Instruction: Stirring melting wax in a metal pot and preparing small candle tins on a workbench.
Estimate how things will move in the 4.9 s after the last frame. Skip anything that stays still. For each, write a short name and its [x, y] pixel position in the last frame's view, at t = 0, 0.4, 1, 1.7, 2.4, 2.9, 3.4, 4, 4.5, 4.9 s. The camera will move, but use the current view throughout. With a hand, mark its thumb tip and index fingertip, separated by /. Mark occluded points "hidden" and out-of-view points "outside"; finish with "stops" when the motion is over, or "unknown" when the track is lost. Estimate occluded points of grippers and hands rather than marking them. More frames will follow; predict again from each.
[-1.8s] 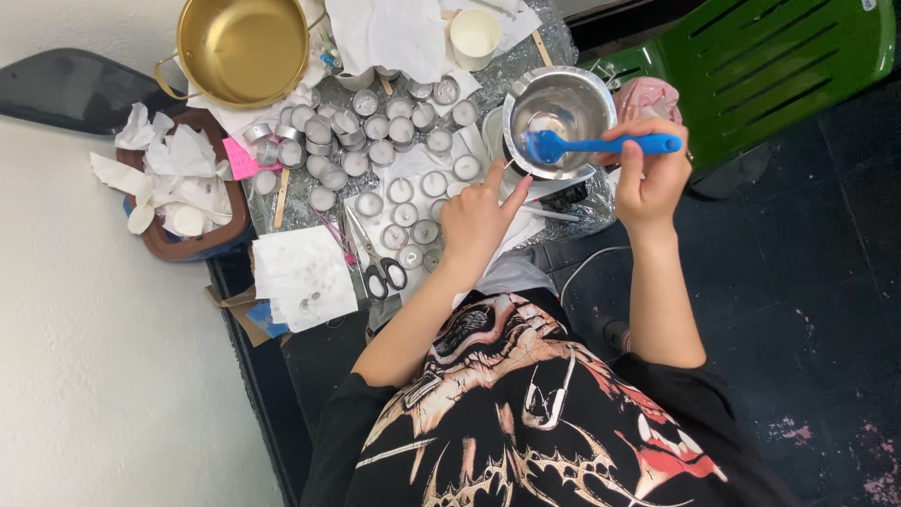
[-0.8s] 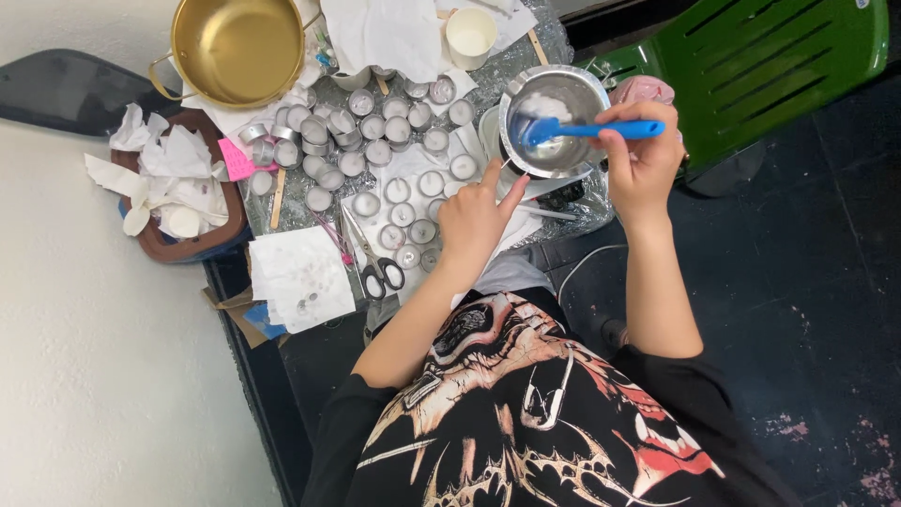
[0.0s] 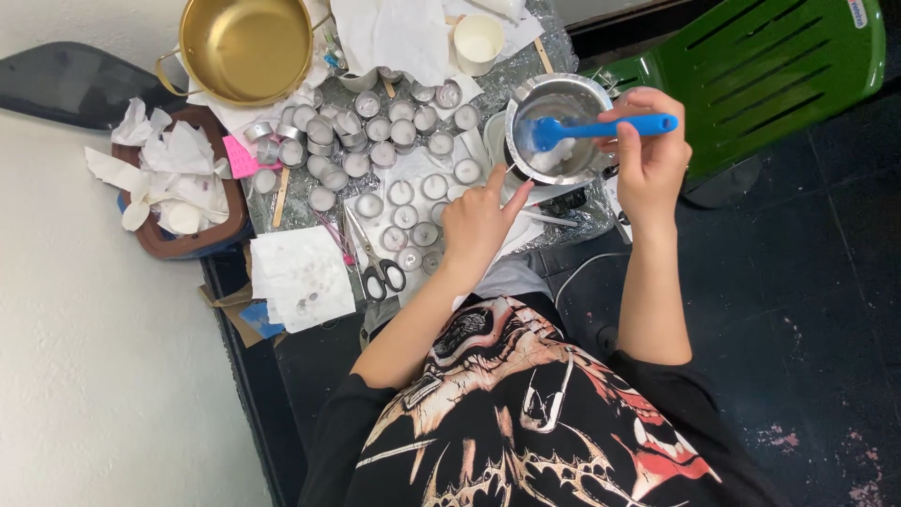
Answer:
blue silicone spatula: [602, 130] [617, 124] [615, 139] [596, 172] [610, 129] [600, 131] [638, 131] [634, 135] [605, 123] [595, 134]
right hand: [623, 119]/[635, 96] [637, 118]/[647, 102] [654, 110]/[639, 127] [613, 147]/[605, 164] [629, 105]/[632, 116] [619, 102]/[616, 114] [689, 91]/[673, 110] [670, 92]/[664, 118] [630, 96]/[621, 114] [619, 100]/[613, 116]

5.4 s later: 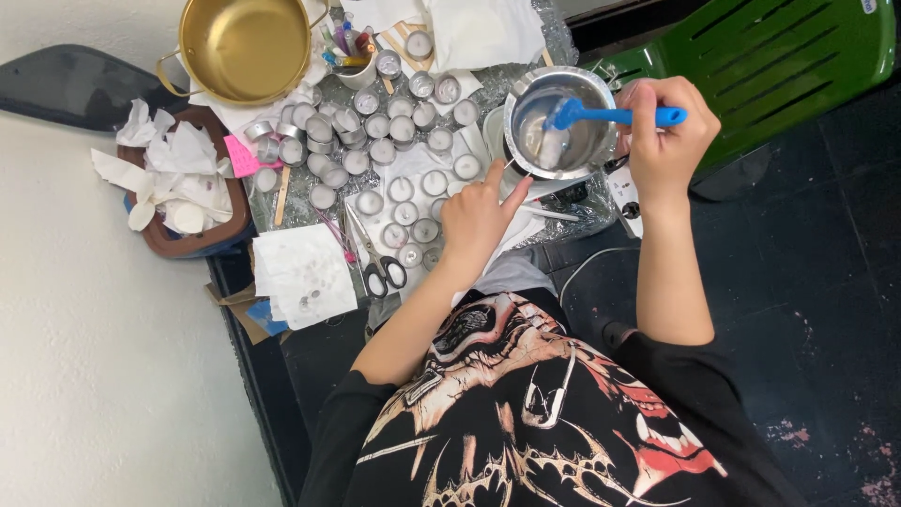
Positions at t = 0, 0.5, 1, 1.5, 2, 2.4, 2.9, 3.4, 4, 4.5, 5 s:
blue silicone spatula: [617, 115] [595, 128] [633, 143] [624, 127] [603, 140] [625, 132] [614, 115] [600, 111] [600, 115] [598, 121] [596, 131]
right hand: [645, 80]/[636, 99] [620, 94]/[618, 110] [672, 93]/[658, 133] [665, 84]/[655, 114] [642, 93]/[628, 123] [665, 81]/[658, 119] [646, 80]/[633, 102] [620, 81]/[621, 99] [626, 76]/[619, 100] [621, 85]/[615, 105] [623, 93]/[618, 118]

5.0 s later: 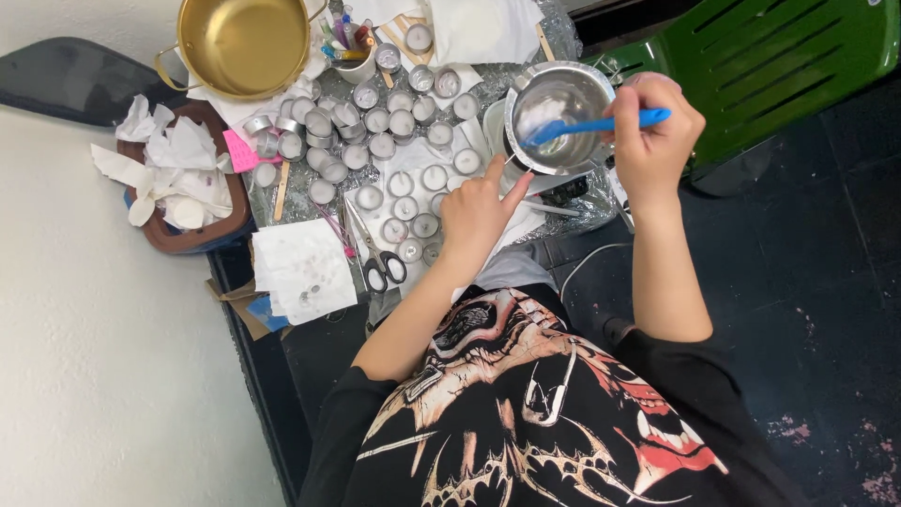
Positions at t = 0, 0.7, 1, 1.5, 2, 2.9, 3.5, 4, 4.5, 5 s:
blue silicone spatula: [597, 125] [624, 106] [611, 132] [625, 137] [623, 134] [607, 118] [619, 112] [627, 113] [624, 117] [619, 119]
right hand: [625, 86]/[620, 112] [661, 53]/[649, 88] [644, 78]/[625, 100] [662, 85]/[644, 124] [659, 78]/[639, 120] [637, 69]/[628, 96] [655, 63]/[637, 93] [666, 62]/[648, 91] [660, 66]/[644, 96] [653, 72]/[634, 100]

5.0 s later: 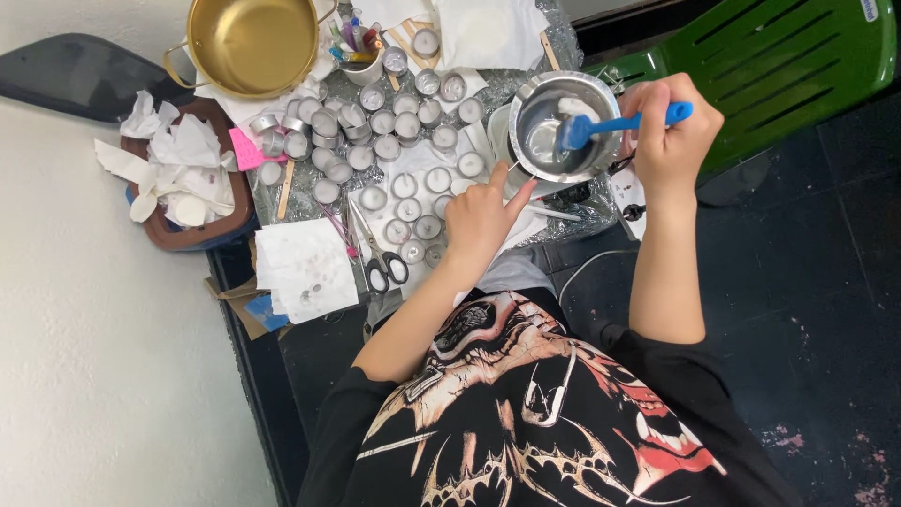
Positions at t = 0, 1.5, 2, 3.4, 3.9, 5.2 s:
blue silicone spatula: [624, 124] [627, 125] [625, 130] [629, 153] [648, 149] [582, 158]
left hand: [532, 185]/[501, 162] [532, 185]/[501, 163] [530, 187]/[500, 169] [534, 191]/[507, 169] [525, 203]/[507, 168] [471, 104]/[460, 76]
right hand: [658, 78]/[638, 106] [661, 80]/[644, 104] [623, 91]/[613, 119] [666, 153]/[661, 156] [686, 174]/[690, 169] [772, 183]/[771, 168]

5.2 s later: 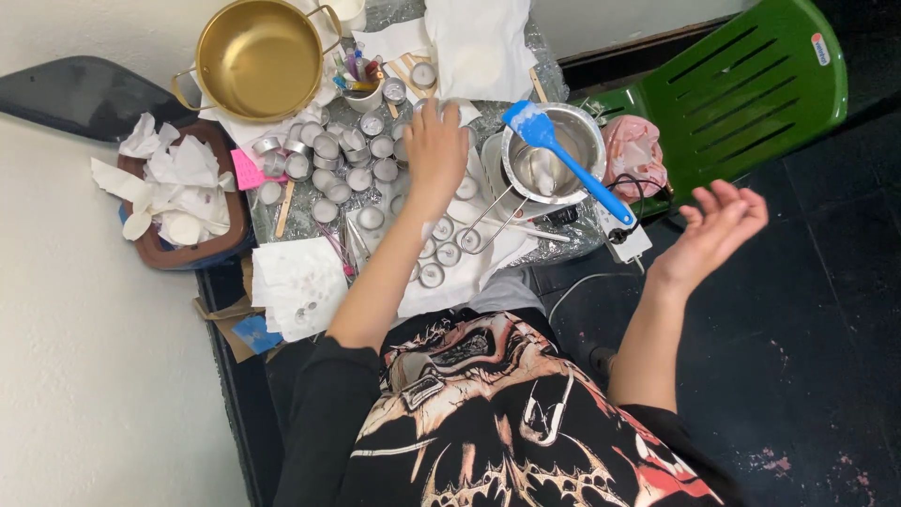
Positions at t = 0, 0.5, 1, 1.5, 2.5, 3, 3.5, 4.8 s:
white paper tissue: [479, 48] [472, 37] [352, 80] [423, 175] [412, 220] [424, 229] [417, 232] [401, 155]
left hand: [464, 132]/[453, 106] [438, 61]/[438, 50] [388, 118]/[384, 100] [476, 177]/[473, 162] [484, 197]/[477, 187] [479, 203]/[474, 185] [480, 208]/[475, 192] [433, 191]/[397, 154]
right hand: [742, 204]/[740, 190] [821, 78]/[777, 73] outside outside outside outside [615, 35]/[562, 2] [419, 138]/[414, 92]

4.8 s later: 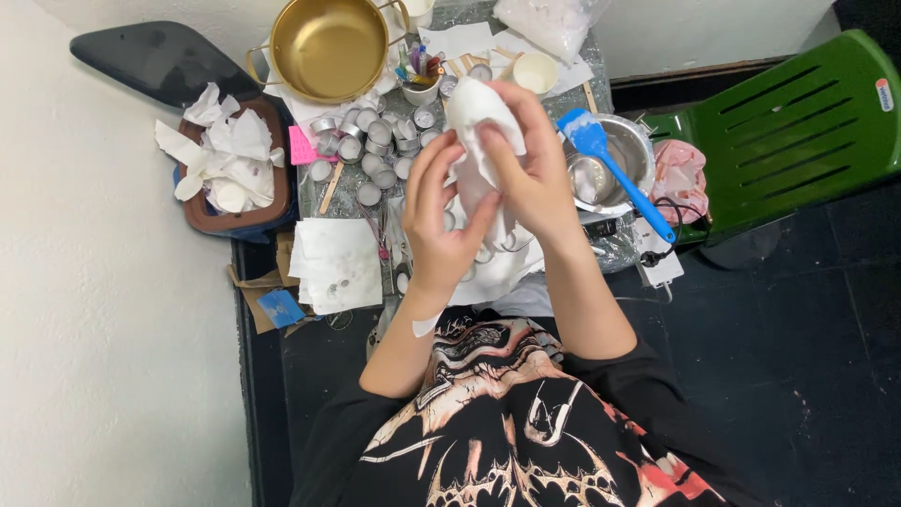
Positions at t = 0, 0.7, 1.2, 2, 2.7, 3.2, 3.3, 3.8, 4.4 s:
blue silicone spatula: [617, 172] [617, 172] [619, 162] [695, 153] [657, 124] [650, 128] [669, 112] [677, 132] [664, 163]
white paper tissue: [483, 148] [484, 59] [507, 80] stops
left hand: [491, 189]/[465, 147] [468, 57]/[443, 23] [544, 217]/[528, 176] [541, 228]/[545, 187] [542, 224]/[540, 187] [544, 219]/[539, 183] [544, 218]/[541, 184] [547, 219]/[539, 189] [552, 227]/[542, 196]
right hand: [485, 135]/[487, 88] [581, 171]/[594, 127] [646, 224]/[676, 197] [714, 158]/[719, 148] [646, 119]/[667, 110] [629, 128]/[648, 117] [648, 112]/[668, 97] [652, 129]/[674, 116] [672, 165]/[697, 170]

